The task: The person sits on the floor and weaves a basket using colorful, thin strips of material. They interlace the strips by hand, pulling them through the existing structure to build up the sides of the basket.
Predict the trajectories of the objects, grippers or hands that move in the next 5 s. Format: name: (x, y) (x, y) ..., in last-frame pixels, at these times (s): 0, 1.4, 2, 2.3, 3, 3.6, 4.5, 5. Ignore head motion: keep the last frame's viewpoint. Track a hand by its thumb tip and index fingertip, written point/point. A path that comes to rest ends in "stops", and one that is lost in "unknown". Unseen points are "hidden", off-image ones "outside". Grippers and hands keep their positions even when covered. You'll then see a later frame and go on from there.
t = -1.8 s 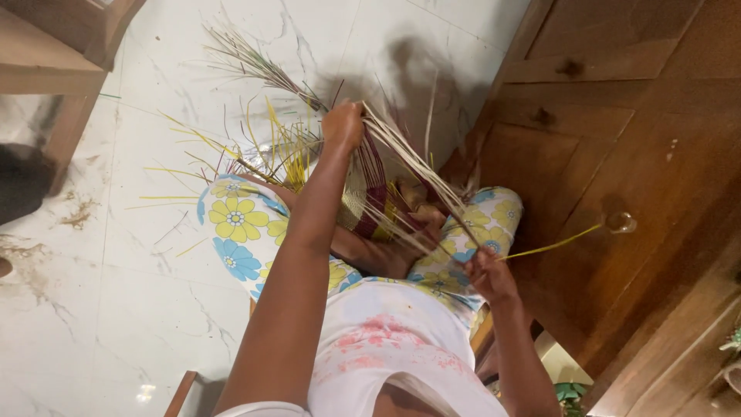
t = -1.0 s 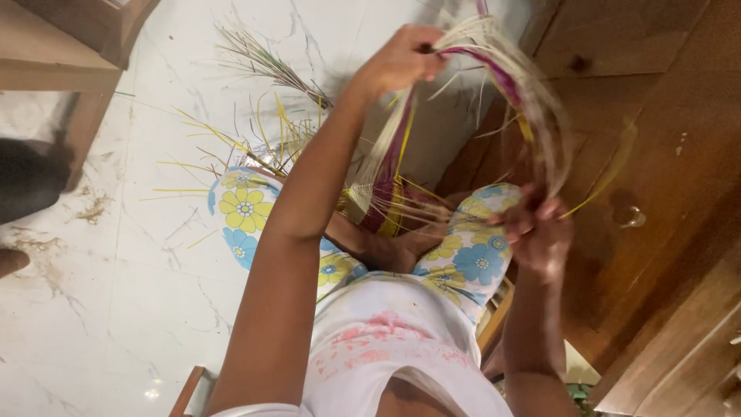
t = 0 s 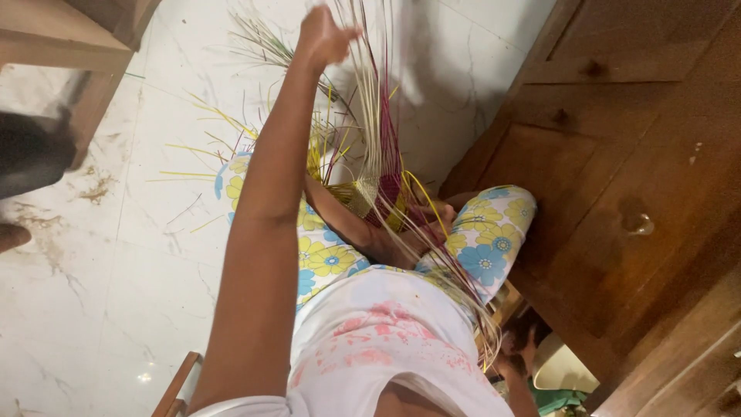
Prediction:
partly woven basket with colorful strips: (380, 195) (370, 191) (369, 191) (370, 187) stops
left hand: (361, 31)/(340, 30) (305, 68)/(269, 21) (362, 172)/(356, 168) (369, 98)/(374, 113) (360, 136)/(356, 143) (389, 118)/(383, 121) (359, 173)/(354, 171) (386, 119)/(383, 107)
right hand: (489, 338)/(538, 322) (399, 192)/(396, 171) (384, 173)/(396, 147) (383, 179)/(392, 153) (383, 173)/(389, 148) (384, 170)/(391, 152) (468, 194)/(485, 178) (529, 219)/(544, 212)

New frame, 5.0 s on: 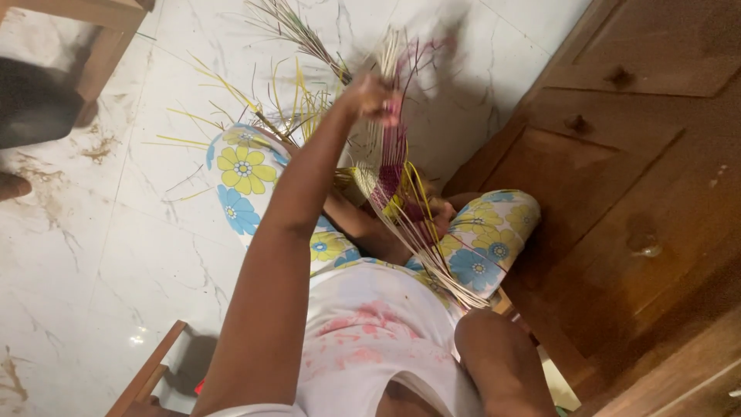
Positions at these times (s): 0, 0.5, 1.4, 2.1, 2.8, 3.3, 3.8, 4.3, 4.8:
left hand: (406, 116)/(405, 104) (408, 142)/(418, 126) unknown
right hand: (543, 236)/(560, 231) (483, 183)/(494, 178) (409, 152)/(411, 154) (400, 152)/(401, 154) (407, 152)/(406, 155) (391, 153)/(394, 156) (406, 153)/(408, 152) (400, 149)/(402, 152) (405, 147)/(408, 147)

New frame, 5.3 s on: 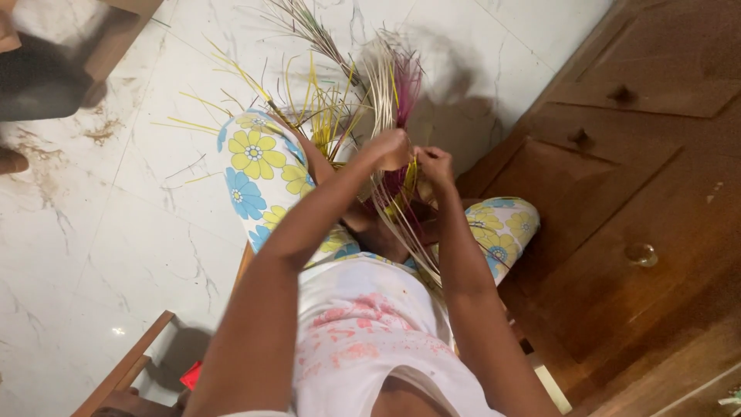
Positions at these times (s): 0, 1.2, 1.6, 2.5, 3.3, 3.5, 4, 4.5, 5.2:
partly woven basket with colorful strips: (391, 181) (394, 168) (395, 167) (394, 165) (389, 142) (383, 142) (380, 159) (381, 180) (385, 199)
left hand: (402, 159)/(397, 159) (373, 159)/(369, 163) (367, 159)/(365, 165) (357, 192)/(353, 195) (214, 158)/(215, 154) (202, 146)/(197, 148) (187, 145)/(187, 148) (190, 182)/(192, 172) (202, 194)/(205, 191)
right hand: (412, 152)/(415, 151) (408, 159)/(426, 133) (403, 156)/(425, 136) (421, 154)/(419, 136) (424, 133)/(420, 120) (417, 133)/(412, 118) (409, 152)/(405, 134) (409, 176)/(407, 157) (414, 197)/(410, 179)

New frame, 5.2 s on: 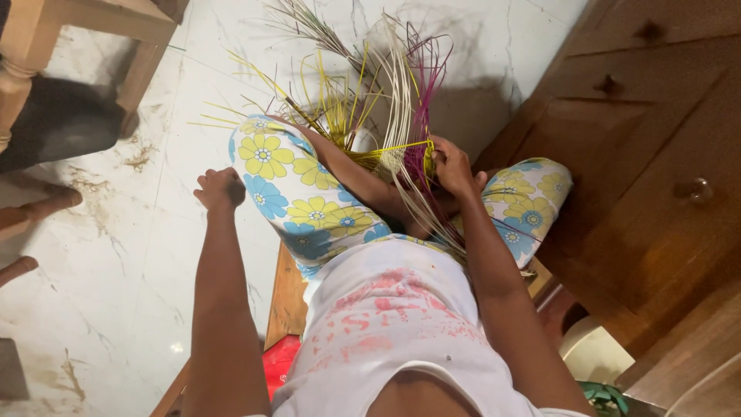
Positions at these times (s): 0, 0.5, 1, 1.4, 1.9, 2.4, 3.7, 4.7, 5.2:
partly woven basket with colorful strips: (405, 161) (407, 165) (406, 170) (409, 176) (410, 174) (416, 178) (406, 177) (404, 182) (414, 179)
left hand: (233, 186)/(235, 183) (250, 107)/(240, 97) (394, 156)/(389, 146) (390, 71)/(393, 85) (389, 146)/(387, 145) (406, 146)/(397, 155) (404, 162)/(397, 152) (405, 164)/(396, 150) (424, 156)/(403, 148)
right hand: (435, 155)/(428, 138) (424, 174)/(428, 144) (424, 161)/(436, 139) (427, 165)/(434, 144) (428, 170)/(438, 151) (531, 57)/(515, 48) (408, 148)/(420, 152) (414, 174)/(420, 176) (409, 139)/(417, 136)

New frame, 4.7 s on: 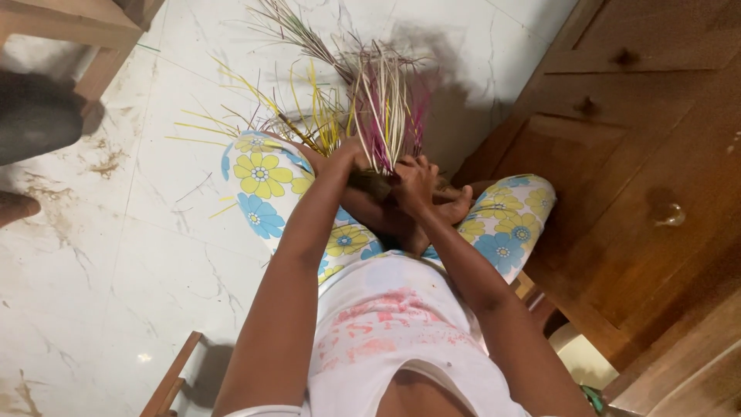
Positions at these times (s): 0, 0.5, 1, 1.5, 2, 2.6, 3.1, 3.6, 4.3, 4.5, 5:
partly woven basket with colorful strips: (380, 181) (389, 177) (387, 177) (390, 180) (388, 181) (387, 181) (390, 178) stops
left hand: (380, 162)/(372, 148) (399, 155)/(378, 146) (395, 155)/(378, 142) (393, 158)/(378, 150) (392, 159)/(381, 153) (390, 159)/(384, 153) (388, 156)/(385, 151) (397, 161)/(390, 153) (393, 154)/(386, 148) (393, 155)/(389, 151) (387, 154)/(385, 157)
right hand: (390, 172)/(395, 174) (384, 138)/(393, 134) (396, 147)/(398, 146) (401, 156)/(405, 156) (396, 174)/(401, 171) (398, 170)/(400, 172) (403, 157)/(406, 148) (402, 136)/(406, 132) (401, 138)/(409, 133) (404, 162)/(406, 158) (405, 141)/(409, 137)

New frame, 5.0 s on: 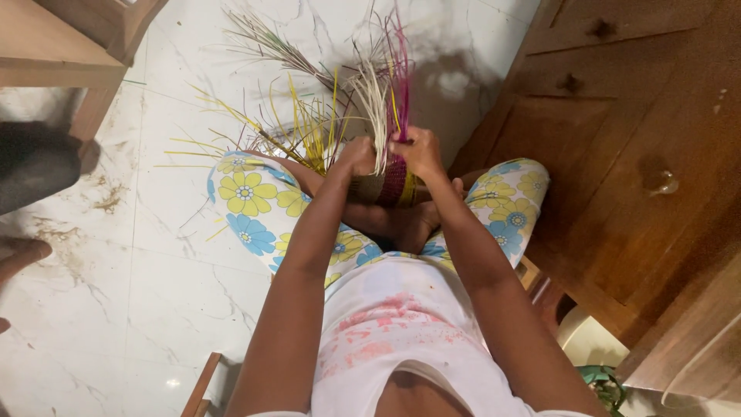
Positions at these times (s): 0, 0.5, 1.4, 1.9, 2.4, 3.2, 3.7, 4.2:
left hand: (375, 161)/(373, 164) (372, 146)/(375, 148) (395, 169)/(393, 165) (394, 158)/(392, 158) (381, 150)/(387, 155) (388, 161)/(382, 160) (385, 132)/(394, 140) (396, 155)/(390, 162)
right hand: (387, 148)/(391, 143) (395, 148)/(397, 146) (395, 158)/(404, 153) (400, 117)/(409, 112) (385, 162)/(392, 159) (390, 143)/(398, 138) (389, 154)/(395, 149) (389, 131)/(400, 126)

